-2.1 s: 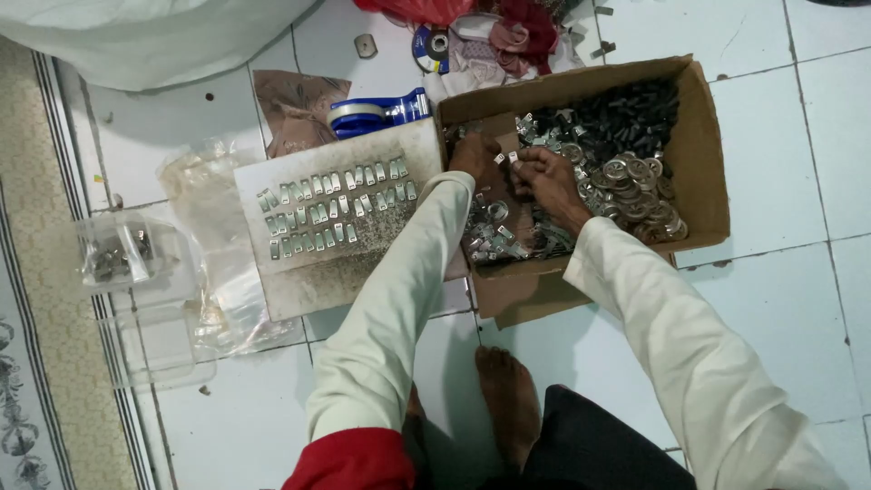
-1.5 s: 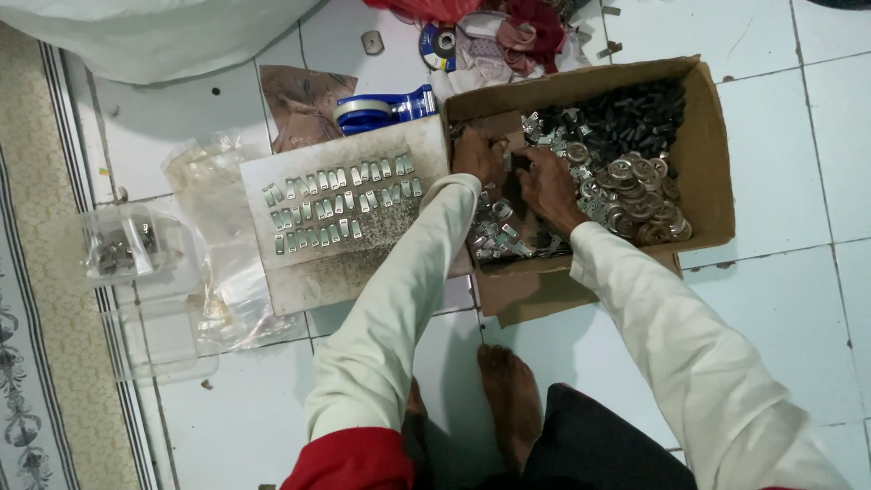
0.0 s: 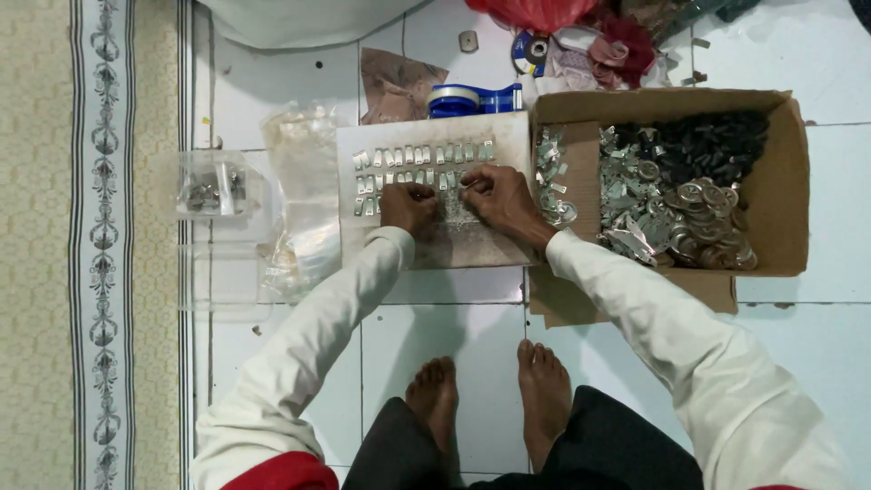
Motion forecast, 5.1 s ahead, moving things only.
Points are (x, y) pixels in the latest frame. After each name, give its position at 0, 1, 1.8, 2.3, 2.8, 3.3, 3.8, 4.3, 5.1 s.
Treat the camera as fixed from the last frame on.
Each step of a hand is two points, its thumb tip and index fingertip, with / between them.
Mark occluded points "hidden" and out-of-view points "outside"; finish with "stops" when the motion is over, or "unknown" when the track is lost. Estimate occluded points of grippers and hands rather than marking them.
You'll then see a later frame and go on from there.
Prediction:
small silver metal clip: (461, 189) hidden (435, 201) stops
small silver metal clip: hidden hidden hidden hidden (600, 130) (479, 183) (461, 192) (461, 195) (460, 200)
left hand: (438, 201)/(436, 195) (478, 172)/(475, 168) (552, 145)/(553, 166) (547, 138)/(549, 157) (548, 143)/(546, 144) (451, 200)/(451, 196) (457, 201)/(453, 197) (515, 168)/(517, 163) (560, 152)/(561, 161)
right hand: (467, 194)/(461, 180) (561, 129)/(560, 119) (582, 183)/(575, 167) (597, 162)/(605, 156) (601, 138)/(603, 131) (485, 189)/(479, 181) (464, 192)/(462, 183) (569, 157)/(575, 148) (587, 184)/(602, 181)

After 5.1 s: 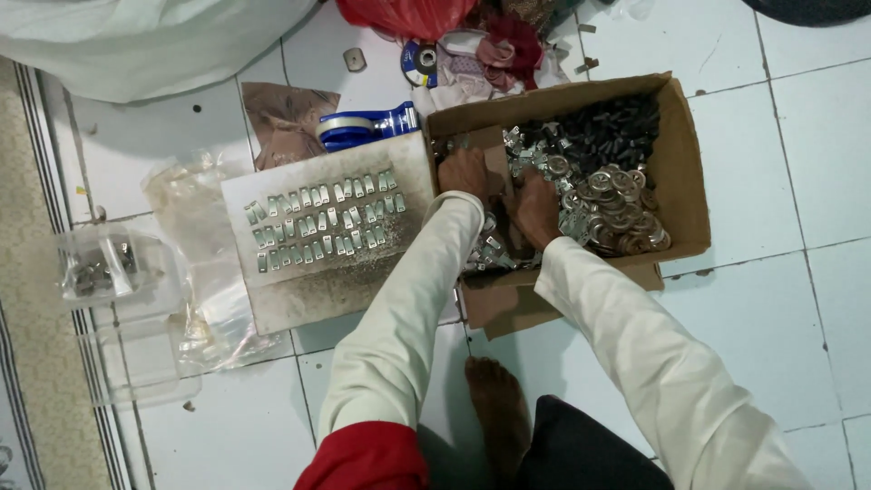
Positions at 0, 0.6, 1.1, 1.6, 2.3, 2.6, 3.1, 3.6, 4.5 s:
small clear plastic bag: hidden hidden hidden hidden hidden (217, 278) (233, 276) (202, 325) (219, 306)
small silver metal clip: hidden (518, 158) (408, 219) (393, 225) (379, 243) stops
left hand: (473, 163)/(476, 172) (471, 155)/(469, 144) (387, 226)/(388, 228) (392, 230)/(393, 231) (236, 243)/(240, 261) (193, 299)/(184, 299) (234, 305)/(203, 303) (158, 299)/(163, 297) (105, 334)/(112, 341)
right hand: (503, 195)/(516, 189) (518, 165)/(521, 151) (415, 218)/(410, 206) (403, 227)/(396, 217) (394, 197)/(402, 202) (302, 244)/(302, 243) (247, 298)/(246, 295) (282, 277)/(278, 274) (278, 278)/(278, 275)

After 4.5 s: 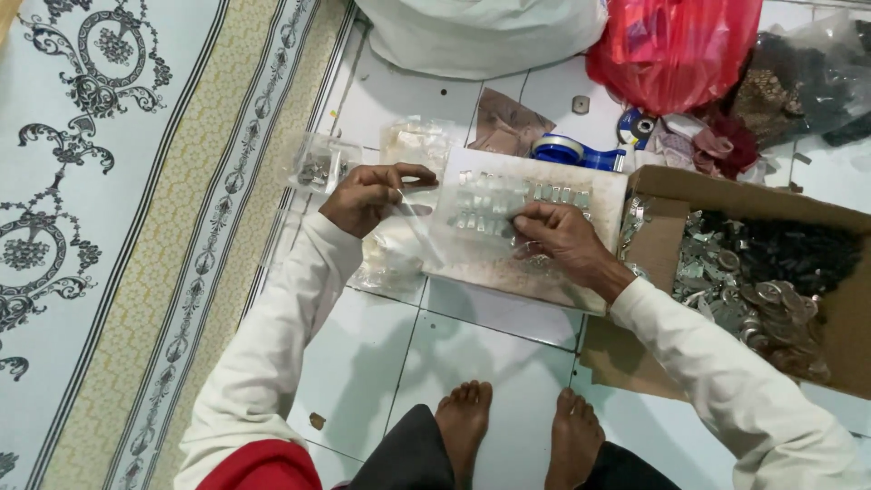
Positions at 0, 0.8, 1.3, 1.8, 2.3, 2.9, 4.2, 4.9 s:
small clear plastic bag: (463, 220) (460, 181) (458, 194) (464, 280) (451, 273) (452, 272) (457, 270) (457, 258)
left hand: (396, 198)/(397, 205) (418, 157)/(417, 150) (410, 209)/(391, 208) (460, 284)/(456, 286) (463, 278)/(445, 268) (443, 268)/(446, 261) (449, 266)/(447, 256) (455, 255)/(453, 247)
right hand: (516, 220)/(509, 220) (523, 189)/(486, 203) (468, 178)/(464, 176) (448, 308)/(465, 296) (441, 285)/(453, 274) (459, 280)/(464, 274) (469, 285)/(457, 265) (568, 202)/(591, 212)

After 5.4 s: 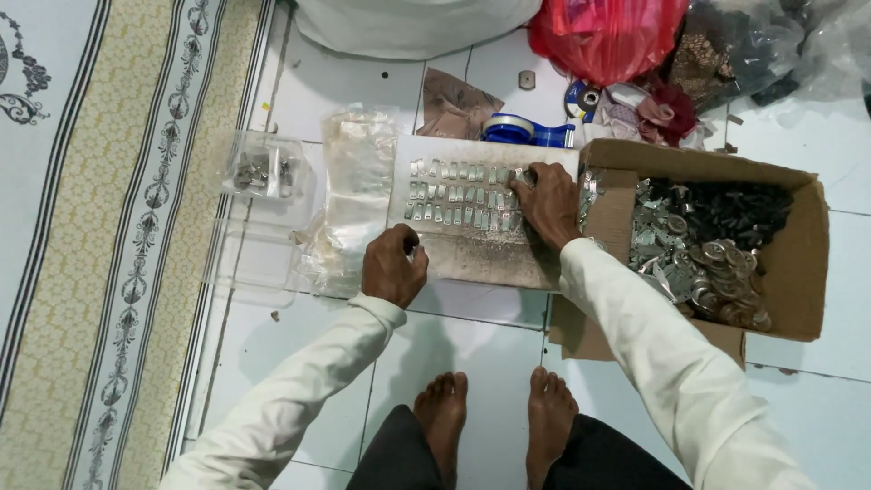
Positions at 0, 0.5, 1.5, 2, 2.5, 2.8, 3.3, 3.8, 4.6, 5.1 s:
small stack of silver metal clips: (525, 176) (523, 174) (475, 206) (430, 234) (432, 249) (432, 252) (432, 254) (433, 256) (435, 246) hidden
small stack of silver metal clips: hidden hidden hidden (508, 181) (515, 176) (511, 175) (502, 173) (503, 171) (430, 213) (413, 232)
left hand: (418, 250)/(414, 244) (415, 252)/(412, 245) (430, 243)/(423, 239) (425, 230)/(419, 229) (415, 230)/(410, 228) (414, 232)/(409, 232) (415, 233)/(412, 234) (414, 235)/(411, 235) (415, 225)/(409, 225) (395, 213)/(394, 215)
right hand: (513, 186)/(529, 174) (523, 181)/(529, 177) (480, 212)/(481, 209) (439, 242)/(434, 238) (517, 185)/(522, 181) (514, 182)/(519, 173) (497, 180)/(509, 174) (503, 180)/(507, 173) (438, 223)/(438, 210) (429, 242)/(421, 226)

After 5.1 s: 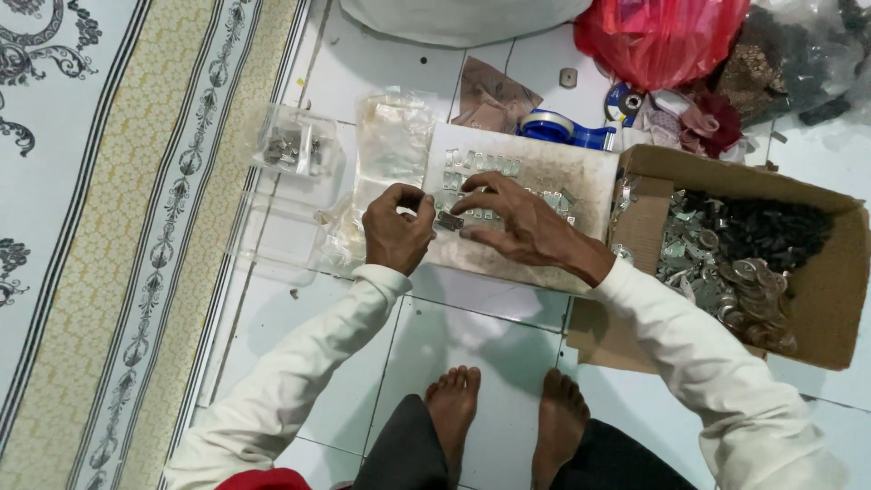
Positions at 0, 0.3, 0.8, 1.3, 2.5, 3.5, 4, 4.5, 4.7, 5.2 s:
small clear plastic bag: (444, 225) (426, 228) (429, 212) (435, 217) (452, 215) (428, 213) (423, 213) (429, 209) (432, 211) (425, 205)
small stack of silver metal clips: hidden hidden (508, 166) (506, 161) (463, 189) hidden hidden hidden hidden hidden
small stack of silver metal clips: hidden hidden hidden hidden hidden (482, 152) (487, 155) (458, 166) (438, 192) hidden
left hand: (430, 200)/(428, 201) (403, 184)/(400, 187) (402, 181)/(401, 175) (413, 187)/(412, 184) (430, 186)/(428, 182) (407, 187)/(407, 184) (402, 186)/(404, 183) (409, 184)/(409, 180) (413, 182)/(413, 179) (401, 182)/(401, 177)
right hand: (464, 232)/(457, 215) (446, 217)/(450, 220) (524, 134)/(526, 121) (495, 164)/(518, 161) (463, 194)/(468, 178) (475, 156)/(489, 152) (487, 164)/(490, 157) (456, 168)/(465, 150) (438, 195)/(439, 180) (470, 144)/(478, 141)

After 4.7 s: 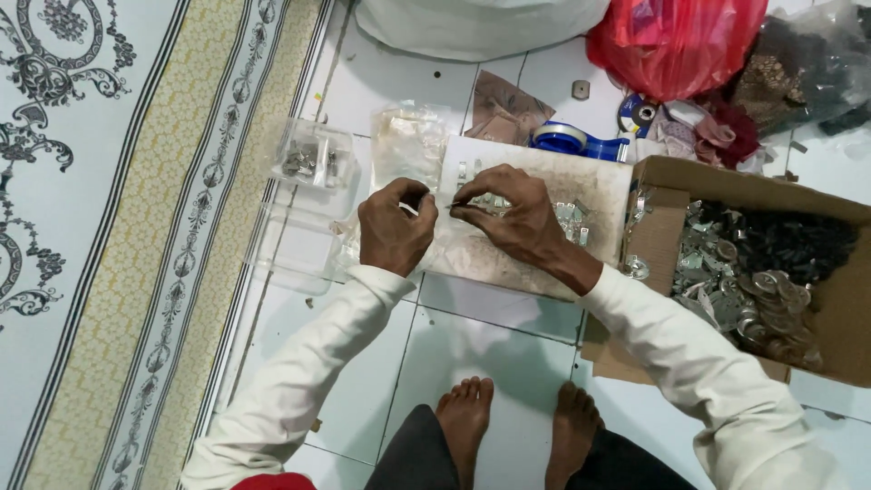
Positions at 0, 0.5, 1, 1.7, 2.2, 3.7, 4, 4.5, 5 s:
small clear plastic bag: (446, 225) (439, 220) (431, 223) (441, 222) (451, 226) (478, 233) (478, 234) (477, 232) (484, 231)
small stack of silver metal clips: hidden hidden hidden hidden hidden (577, 212) (576, 210) (575, 210) (565, 169)
left hand: (427, 197)/(427, 193) (416, 197)/(416, 192) (408, 201)/(408, 198) (419, 198)/(419, 195) (425, 193)/(425, 191) (452, 200)/(451, 197) (451, 200)/(450, 198) (449, 199)/(449, 196) (462, 199)/(462, 196)
right hand: (452, 210)/(454, 195) (483, 158)/(491, 155) (478, 163)/(487, 161) (462, 185)/(460, 169) (533, 147)/(528, 142) (577, 215)/(585, 213) (574, 216)/(587, 213) (574, 214)/(581, 214) (566, 172)/(568, 168)

